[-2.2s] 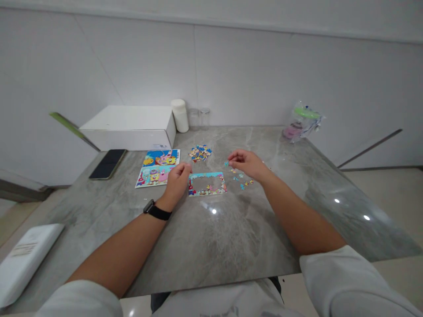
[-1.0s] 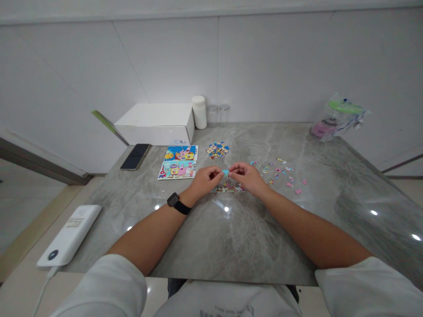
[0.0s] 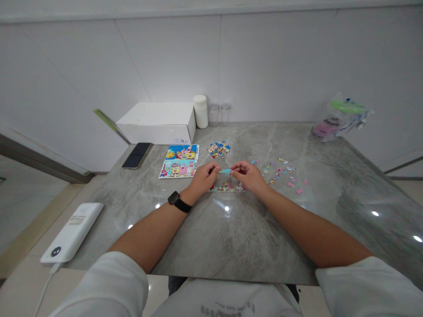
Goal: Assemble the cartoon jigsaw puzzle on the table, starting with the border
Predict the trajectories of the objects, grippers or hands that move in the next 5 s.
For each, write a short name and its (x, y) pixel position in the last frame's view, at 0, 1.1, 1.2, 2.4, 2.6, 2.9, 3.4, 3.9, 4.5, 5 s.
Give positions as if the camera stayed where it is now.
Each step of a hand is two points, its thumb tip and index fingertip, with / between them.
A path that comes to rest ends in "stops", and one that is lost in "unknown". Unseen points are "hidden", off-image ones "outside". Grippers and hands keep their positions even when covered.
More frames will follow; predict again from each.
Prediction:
left hand: (220, 168)/(220, 173) (211, 164)/(212, 160) (217, 170)/(218, 163) (226, 178)/(226, 171) (226, 178)/(226, 170) (226, 179)/(226, 170) (220, 176)/(229, 172) (217, 177)/(229, 174) (219, 178)/(229, 175) (221, 178)/(229, 175)
right hand: (229, 173)/(231, 170) (232, 170)/(235, 167) (231, 170)/(234, 168) (233, 174)/(230, 170) (234, 171)/(232, 168) (234, 172)/(232, 169) (234, 173)/(232, 170) (240, 177)/(237, 176) (236, 181)/(233, 179) (235, 179)/(233, 179)

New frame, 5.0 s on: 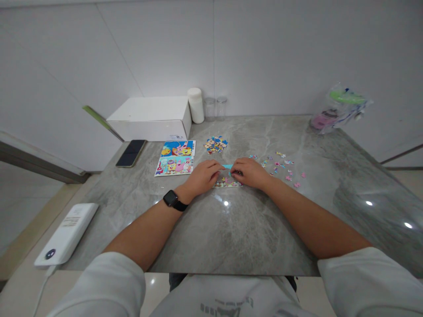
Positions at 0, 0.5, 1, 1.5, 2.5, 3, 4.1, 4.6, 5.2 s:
multicolored puzzle piece: hidden hidden hidden hidden (280, 153) (260, 154) (231, 151) (217, 160) (217, 162)
left hand: (218, 174)/(226, 171) (218, 173)/(226, 171) (218, 172)/(224, 171) (217, 172)/(223, 170) (217, 172)/(223, 171) (218, 172)/(223, 172) (216, 164)/(219, 165) (217, 163)/(216, 166) (215, 163)/(214, 166)
right hand: (233, 174)/(231, 174) (233, 173)/(232, 173) (231, 176)/(229, 175) (243, 159)/(240, 159) (282, 154)/(281, 153) (260, 157)/(259, 153) (234, 153)/(228, 147) (222, 162)/(212, 151) (219, 160)/(214, 155)

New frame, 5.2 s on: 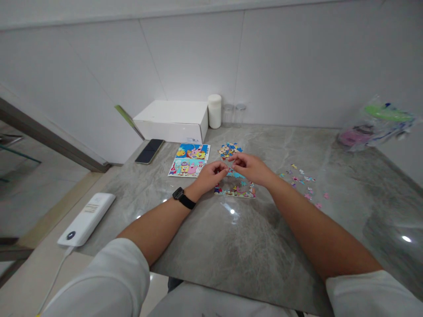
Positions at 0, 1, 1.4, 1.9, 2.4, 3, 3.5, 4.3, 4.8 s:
multicolored puzzle piece: (231, 169) (229, 172) (224, 177) (220, 184) (219, 184) stops
left hand: (229, 171)/(227, 173) (208, 147)/(212, 154) (215, 179)/(215, 174) (217, 192)/(217, 184) (217, 193)/(216, 186) (217, 193)/(215, 188) (217, 193)/(219, 188) (218, 182)/(213, 190) (209, 177)/(201, 188)
right hand: (233, 167)/(228, 162) (229, 172)/(228, 171) (227, 178)/(224, 176) (224, 184)/(221, 184) (224, 184)/(220, 184) (223, 185)/(219, 183) (225, 180)/(221, 178) (257, 149)/(255, 146) (278, 148)/(278, 150)

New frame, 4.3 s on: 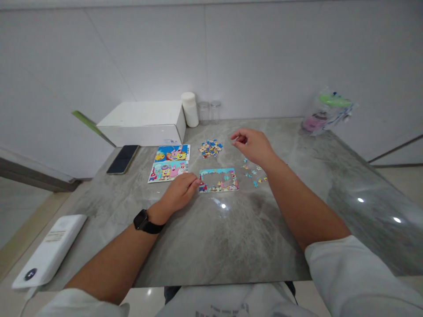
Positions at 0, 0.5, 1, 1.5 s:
left hand: (200, 181)/(197, 189) (191, 177)/(185, 190) (190, 175)/(193, 170) (196, 179)/(198, 171)
right hand: (234, 144)/(232, 141) (252, 140)/(253, 142) (257, 155)/(255, 153) (266, 152)/(265, 150)

